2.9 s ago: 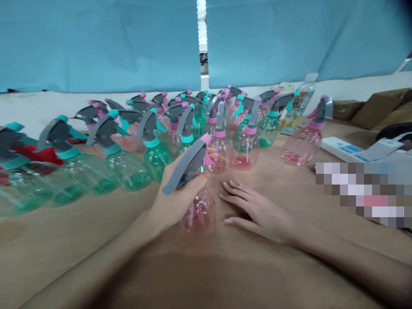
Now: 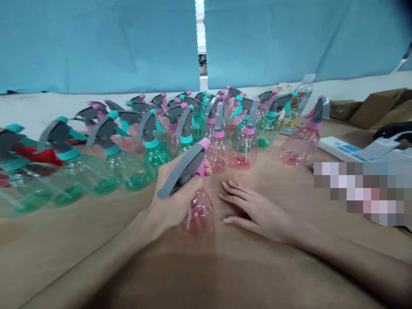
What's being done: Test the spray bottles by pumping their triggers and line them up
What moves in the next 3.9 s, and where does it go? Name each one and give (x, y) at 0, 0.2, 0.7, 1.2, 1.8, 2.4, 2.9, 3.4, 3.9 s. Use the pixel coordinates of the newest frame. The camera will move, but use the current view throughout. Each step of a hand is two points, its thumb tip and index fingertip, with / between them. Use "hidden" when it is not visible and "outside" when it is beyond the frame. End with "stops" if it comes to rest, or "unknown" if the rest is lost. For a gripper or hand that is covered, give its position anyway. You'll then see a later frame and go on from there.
pink spray bottle with grey head: hidden (195, 195) (197, 193) (230, 193) (290, 173) (278, 139) (273, 134) stops
pink spray bottle with grey head: (305, 137) (305, 137) (305, 137) (305, 137) (305, 137) (305, 137) (305, 137) (301, 133) (321, 140)
right hand: (228, 224)/(220, 196) (227, 224)/(220, 196) (227, 224)/(221, 196) (235, 241)/(228, 199) (285, 190)/(284, 168) (275, 148)/(280, 135) (277, 146)/(275, 128) (301, 127)/(307, 118) (323, 128)/(327, 127)

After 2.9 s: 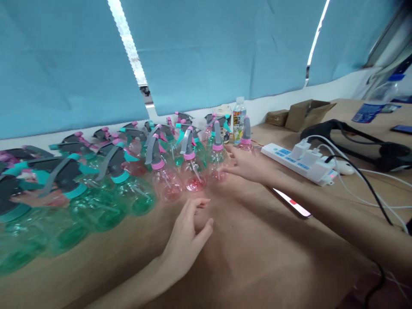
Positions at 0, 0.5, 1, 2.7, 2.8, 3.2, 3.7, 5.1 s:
pink spray bottle with grey head: (246, 144) (244, 150) (251, 160) (127, 264) (128, 264) (132, 259) (134, 261) (128, 260)
left hand: (207, 220)/(209, 206) (220, 217)/(221, 203) (219, 216)/(217, 203) (135, 239)/(142, 234) (135, 238)/(142, 233) (137, 234)/(138, 234) (141, 234)/(142, 228) (133, 235)/(140, 233)
right hand: (221, 168)/(219, 151) (240, 146)/(245, 137) (243, 153)/(251, 149) (193, 261)/(185, 220) (192, 261)/(186, 220) (192, 254)/(184, 220) stops

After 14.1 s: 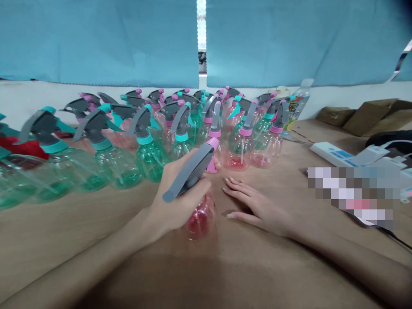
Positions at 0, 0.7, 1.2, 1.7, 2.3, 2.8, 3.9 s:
pink spray bottle with grey head: (198, 199) (198, 198) (198, 198) (198, 198) (256, 189) (322, 176) hidden
left hand: (206, 179)/(204, 179) (206, 176)/(206, 176) (210, 175)/(209, 174) (218, 176)/(216, 161) (280, 169)/(269, 151) (364, 176)/(349, 126) (289, 175)/(286, 162)

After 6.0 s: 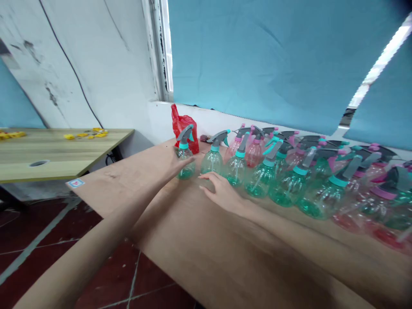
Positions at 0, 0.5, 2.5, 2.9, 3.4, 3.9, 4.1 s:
green spray bottle with grey head: hidden (253, 203) outside outside stops
right hand: (203, 187)/(198, 180) (250, 202)/(263, 163) outside/(396, 207) outside/(398, 203) outside outside/(392, 209) outside/(394, 210)

